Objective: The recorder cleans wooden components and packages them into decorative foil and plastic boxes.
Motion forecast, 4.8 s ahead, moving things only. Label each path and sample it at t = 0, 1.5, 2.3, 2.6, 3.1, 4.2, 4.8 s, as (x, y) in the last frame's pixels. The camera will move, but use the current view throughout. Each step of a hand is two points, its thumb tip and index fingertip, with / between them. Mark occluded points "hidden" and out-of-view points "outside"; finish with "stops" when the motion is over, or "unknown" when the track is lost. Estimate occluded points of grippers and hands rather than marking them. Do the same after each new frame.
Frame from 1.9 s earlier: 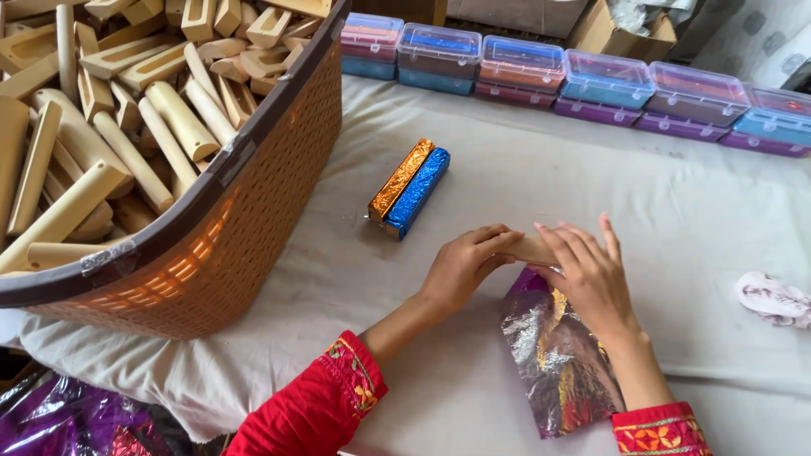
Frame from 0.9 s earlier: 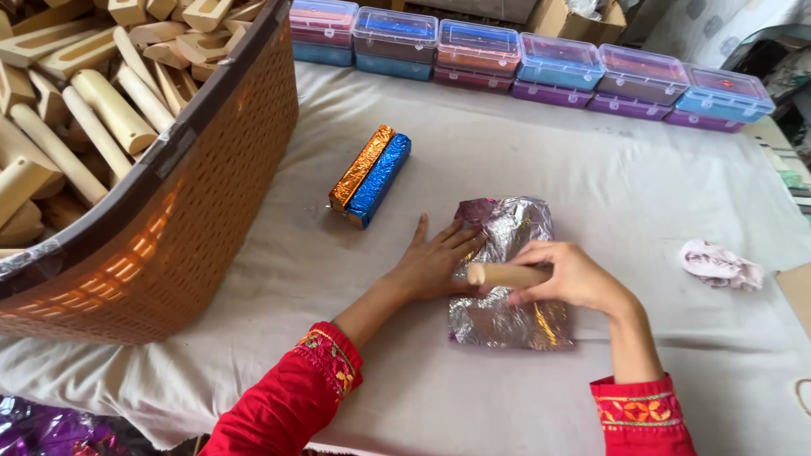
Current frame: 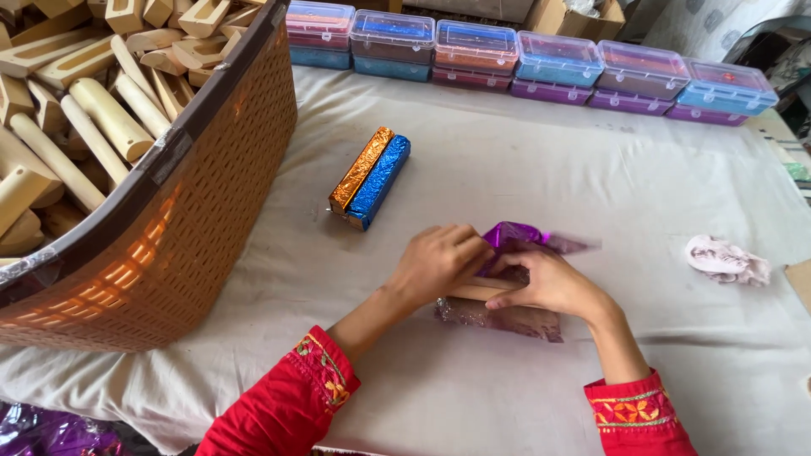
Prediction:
purple foil wrapper: (513, 279) (501, 268) (512, 263) (515, 266) (519, 270) (508, 273) (505, 269)
left hand: (485, 256)/(478, 251) (468, 306)/(470, 269) (476, 314)/(492, 275) (477, 300)/(483, 283) (478, 320)/(490, 273) (475, 288)/(470, 271) (477, 288)/(471, 268)
right hand: (489, 310)/(493, 273) (487, 300)/(499, 273) (492, 297)/(487, 256) (498, 290)/(490, 272) (497, 295)/(495, 267) (547, 307)/(539, 276) (523, 284)/(525, 274)

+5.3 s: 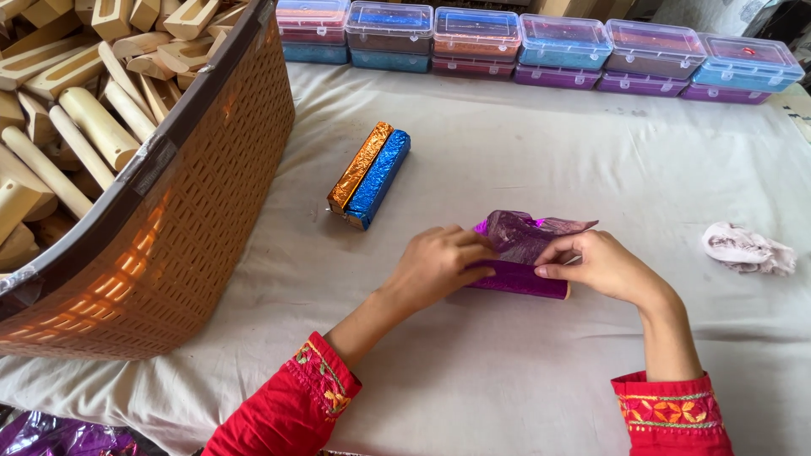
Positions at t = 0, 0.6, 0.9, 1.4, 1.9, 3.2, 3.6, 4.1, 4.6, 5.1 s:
wooden block: (514, 279) (510, 272) (500, 269) (500, 266) (500, 261) (499, 250) (500, 243) stops
purple foil wrapper: (517, 260) (510, 248) (500, 248) (501, 247) (504, 243) stops
left hand: (492, 278)/(488, 258) (486, 288)/(494, 259) (487, 279)/(484, 251) (489, 282)/(489, 255) (477, 279)/(488, 241) (481, 260)/(473, 237) (471, 259)/(471, 228) (473, 255)/(461, 233) (471, 258)/(459, 232) (473, 253)/(454, 232)
right hand: (541, 274)/(539, 270) (516, 276)/(512, 250) (507, 290)/(501, 257) (507, 283)/(503, 260) (506, 286)/(502, 247) (510, 264)/(515, 236) (511, 257)/(520, 229) (517, 256)/(524, 230) (519, 260)/(526, 230) (523, 251)/(529, 233)

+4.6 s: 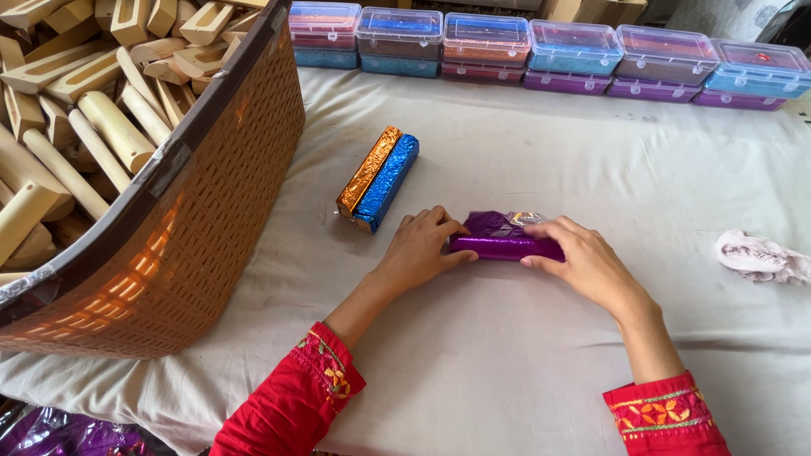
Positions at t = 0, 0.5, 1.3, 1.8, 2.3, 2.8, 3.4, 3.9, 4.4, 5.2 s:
wooden block: (506, 248) (507, 245) (508, 245) (506, 247) (524, 226) (521, 230) (503, 244) (491, 224) (494, 243) (488, 231)
purple foil wrapper: (506, 242) (507, 241) (508, 244) (506, 247) (524, 226) (521, 230) (503, 244) (491, 224) (494, 243) (488, 231)
left hand: (475, 259)/(464, 233) (477, 254)/(459, 234) (481, 250)/(465, 199) (479, 246)/(474, 234) (454, 208)/(473, 205) (464, 219)/(477, 220) (480, 248)/(472, 212) (480, 248)/(472, 226) (495, 254)/(484, 242) (485, 241)/(478, 236)
right hand: (523, 262)/(531, 232) (527, 253)/(534, 236) (529, 244)/(534, 234) (520, 253)/(523, 235) (533, 240)/(535, 218) (532, 243)/(531, 220) (512, 253)/(513, 230) (495, 250)/(540, 179) (465, 289)/(531, 190) (459, 286)/(484, 203)

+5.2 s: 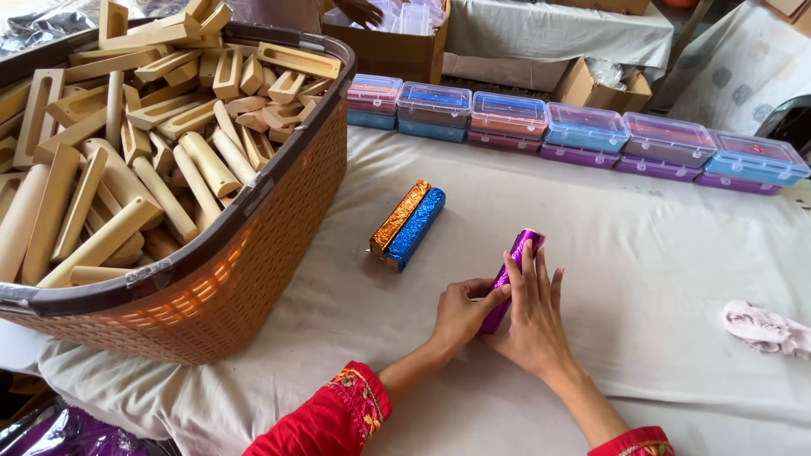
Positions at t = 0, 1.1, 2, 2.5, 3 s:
wooden block: (509, 279) (409, 213) stops
purple foil wrapper: (509, 279) (409, 213) stops
pale pink cleaning rag: (767, 329) (767, 329) (767, 329) (676, 293) (639, 279)
left hand: (507, 287)/(499, 283) (405, 205)/(393, 210) (386, 192)/(386, 200) (391, 198)/(389, 201) (520, 327)/(523, 284)
right hand: (479, 329)/(509, 252) (479, 324)/(508, 265) (487, 320)/(501, 274) (690, 318)/(729, 313) (642, 289)/(647, 280)

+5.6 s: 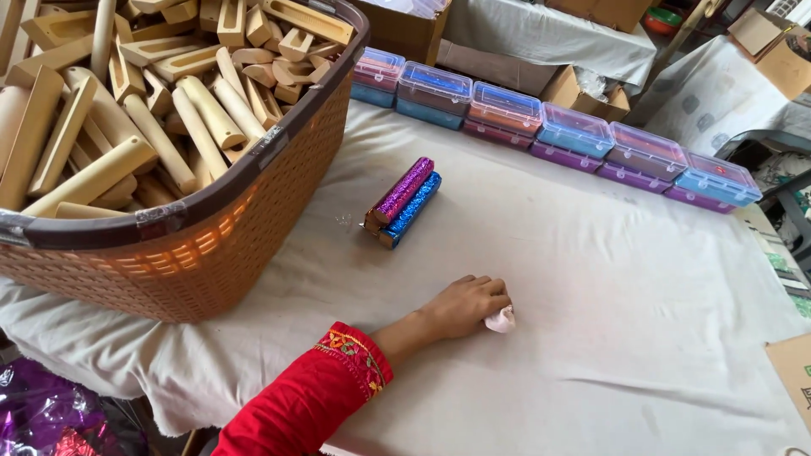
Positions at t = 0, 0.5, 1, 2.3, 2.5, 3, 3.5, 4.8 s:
pale pink cleaning rag: (501, 319) (498, 317) (491, 287) (547, 304) (551, 300) (523, 308) (518, 313) (535, 286)
clear plastic box with hinged lid: hidden hidden (692, 363) (522, 258) (523, 257) (526, 261) (515, 266) (522, 298)
left hand: (491, 319)/(505, 308) (493, 316)/(505, 306) (497, 297)/(509, 279) (465, 258)/(489, 227) (476, 269)/(489, 236) (495, 282)/(502, 247) (490, 251)/(492, 234) (498, 338)/(487, 251)

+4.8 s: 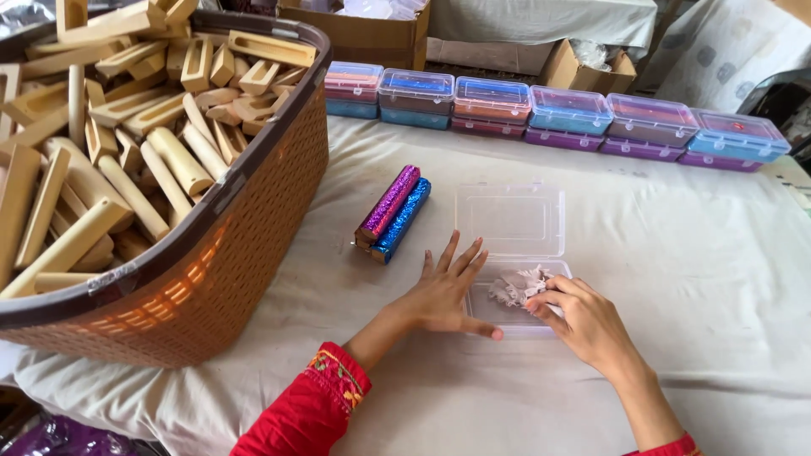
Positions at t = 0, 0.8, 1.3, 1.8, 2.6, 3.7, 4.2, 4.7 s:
pale pink cleaning rag: (521, 288) (525, 290) (528, 291) (546, 297) (500, 276) (550, 280) (527, 276) (544, 279)
clear plastic box with hinged lid: (520, 298) (532, 282) (524, 283) (522, 284) (534, 282) (526, 283) stops
left hand: (498, 342)/(480, 253) (493, 325)/(490, 244) (496, 328)/(493, 243) (496, 327)/(496, 245) (497, 327)/(496, 241) (499, 323)/(498, 240) (499, 323)/(499, 243) (500, 324)/(488, 235)
right hand: (528, 306)/(534, 302) (478, 271)/(484, 268) (512, 293)/(541, 296) (528, 285)/(566, 293) (499, 300)/(496, 289) (527, 276)/(537, 279) (523, 274)/(536, 258) (545, 283)/(552, 277)

